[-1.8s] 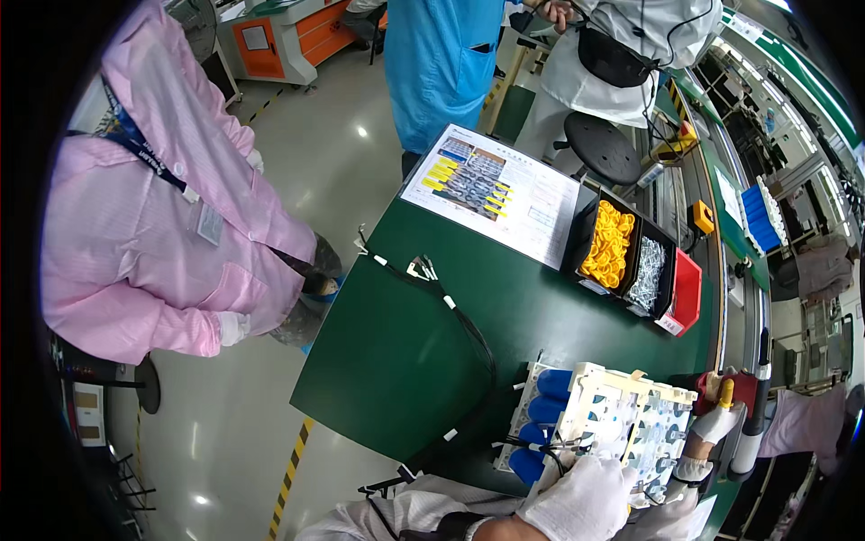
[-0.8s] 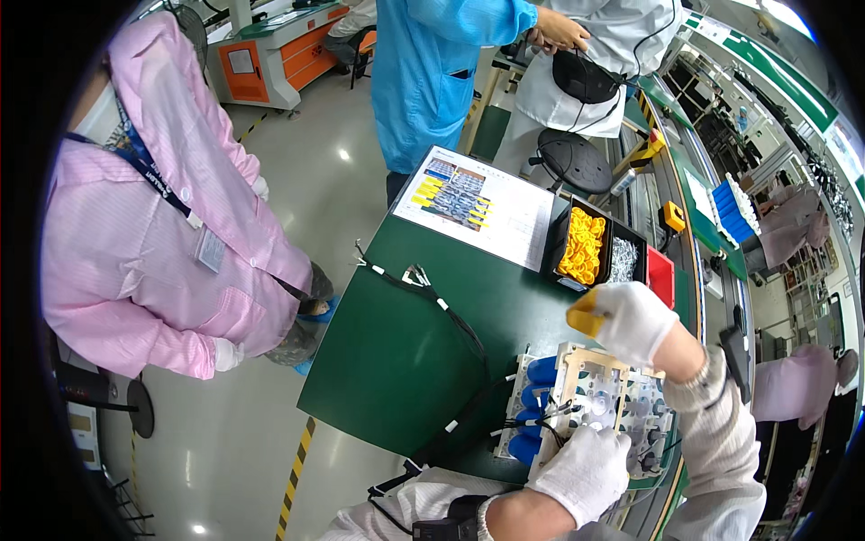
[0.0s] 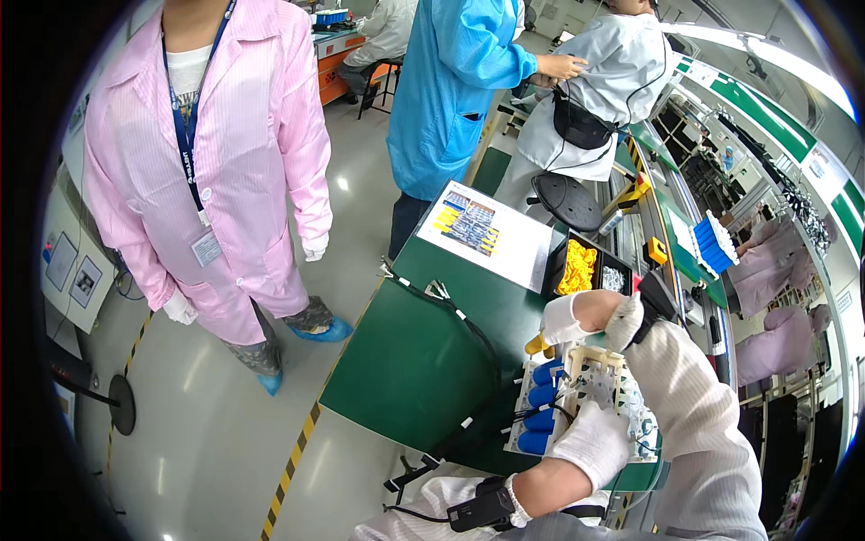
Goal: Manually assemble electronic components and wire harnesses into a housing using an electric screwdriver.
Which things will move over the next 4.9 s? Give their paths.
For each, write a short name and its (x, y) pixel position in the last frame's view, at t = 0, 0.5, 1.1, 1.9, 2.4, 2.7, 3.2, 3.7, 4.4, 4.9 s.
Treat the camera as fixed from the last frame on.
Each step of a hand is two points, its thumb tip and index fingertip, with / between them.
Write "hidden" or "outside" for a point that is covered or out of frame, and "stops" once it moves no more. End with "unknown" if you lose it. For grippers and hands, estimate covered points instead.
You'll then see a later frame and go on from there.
red and silver power driver: (716, 354) (716, 354) (716, 354) (716, 354) (716, 354) (716, 354) (716, 354) (716, 354) (716, 354) (688, 378)
blue battery module in white housing: (578, 399) (564, 403) (572, 430) (584, 406) (563, 386) (580, 388) (585, 395) (592, 404) (599, 398) (591, 401)
black wire harness: (487, 345) (490, 345) (492, 355) (501, 334) (475, 317) (501, 328) (504, 352) (495, 353) (512, 354) (540, 363)
left hand: (611, 451)/(606, 449) (607, 454)/(602, 451) (595, 502)/(591, 493) (620, 496)/(605, 482) (628, 463)/(617, 445) (632, 453)/(623, 441) (602, 461)/(601, 457) (610, 456)/(607, 453) (595, 456)/(586, 451) (576, 446)/(575, 437)
right hand: (551, 351)/(549, 343) (555, 342)/(570, 346) (569, 394)/(589, 386) (542, 353)/(546, 354) (528, 360)/(518, 359) (549, 367)/(541, 365) (538, 311)/(520, 312) (641, 298)/(635, 291) (665, 399)/(663, 389) (658, 378)/(665, 373)

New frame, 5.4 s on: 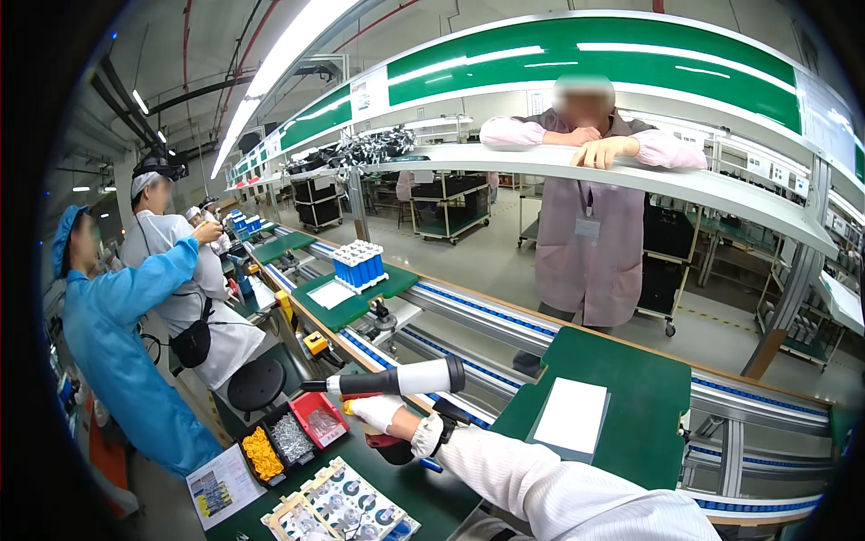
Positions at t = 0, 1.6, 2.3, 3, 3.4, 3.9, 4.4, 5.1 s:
red and silver power driver: (389, 385) (368, 490) (321, 493) (417, 386) (396, 403) stops
left hand: outside outside outside/(344, 540) outside outside outside/(350, 540) outside outside/(331, 528)
right hand: (342, 406)/(345, 411) (396, 520)/(385, 512) (365, 530)/(349, 518) (360, 396)/(362, 399) (354, 409)/(362, 416) (387, 486)/(378, 463) (364, 539)/(355, 534) (361, 537)/(353, 530)

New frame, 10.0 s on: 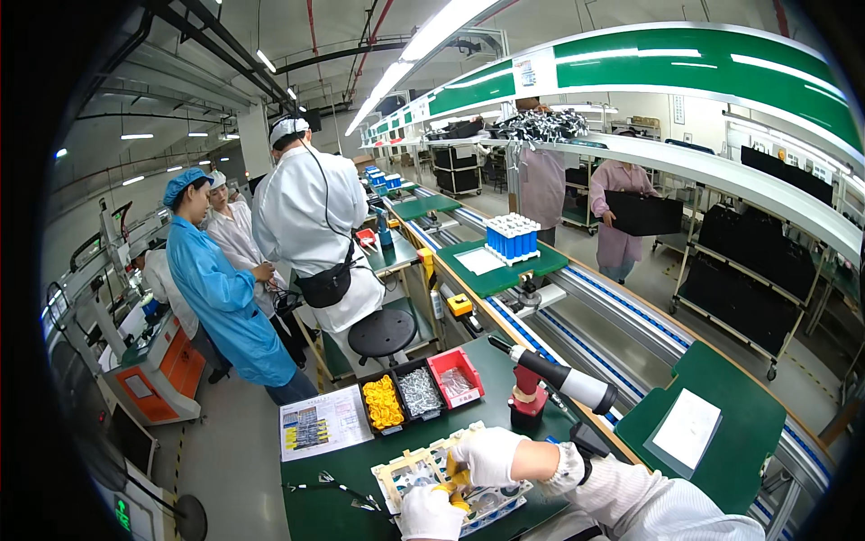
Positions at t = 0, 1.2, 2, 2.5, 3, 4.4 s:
right hand: (469, 476)/(458, 468) (412, 399)/(414, 398) (416, 399)/(418, 395) (417, 401)/(419, 396) (403, 387)/(402, 387) (476, 491)/(468, 485)

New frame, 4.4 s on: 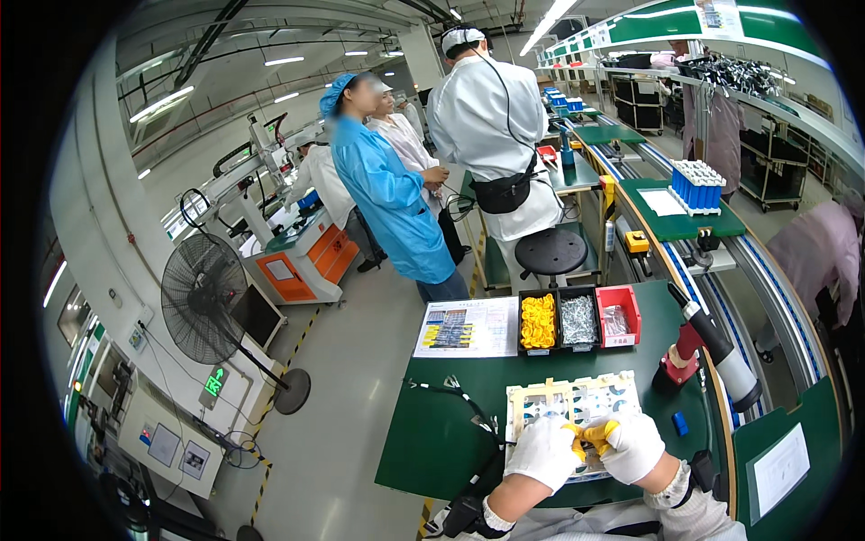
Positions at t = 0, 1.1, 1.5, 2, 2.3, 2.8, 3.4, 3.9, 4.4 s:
left hand: (576, 447)/(573, 435) (577, 453)/(573, 439) (576, 450)/(573, 438) (575, 450)/(570, 438) (574, 449)/(570, 438) (573, 448)/(571, 437) (577, 448)/(574, 436) (574, 447)/(571, 438) (549, 431)/(552, 409)

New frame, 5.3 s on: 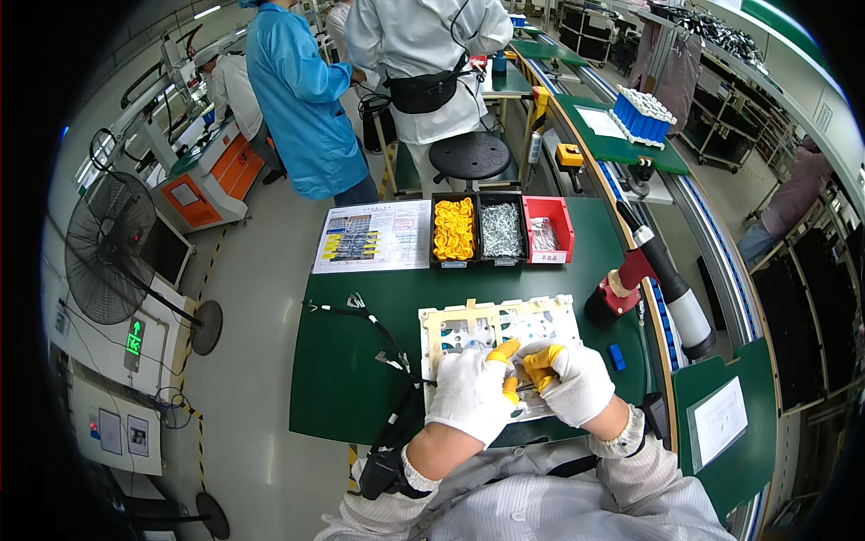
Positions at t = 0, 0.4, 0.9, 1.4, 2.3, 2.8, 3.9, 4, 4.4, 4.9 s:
red and silver power driver: (657, 266) (657, 266) (657, 266) (657, 266) (665, 240) (631, 301) (621, 310) (621, 310) (582, 311) (581, 291)
left hand: (507, 381)/(509, 350) (505, 377)/(511, 348) (498, 373)/(493, 361) (510, 369)/(506, 364) (524, 366)/(520, 358) (518, 368)/(516, 358) (512, 376)/(510, 364) (512, 376)/(510, 364) (506, 373)/(500, 357) (503, 370)/(500, 356)
right hand: (535, 371)/(531, 365) (532, 368)/(529, 362) (531, 368)/(524, 361) (536, 357)/(529, 348) (626, 241)/(623, 230) (594, 354)/(591, 338) (593, 358)/(583, 345) (591, 360)/(581, 347) (568, 359)/(555, 340) (570, 331)/(567, 315)

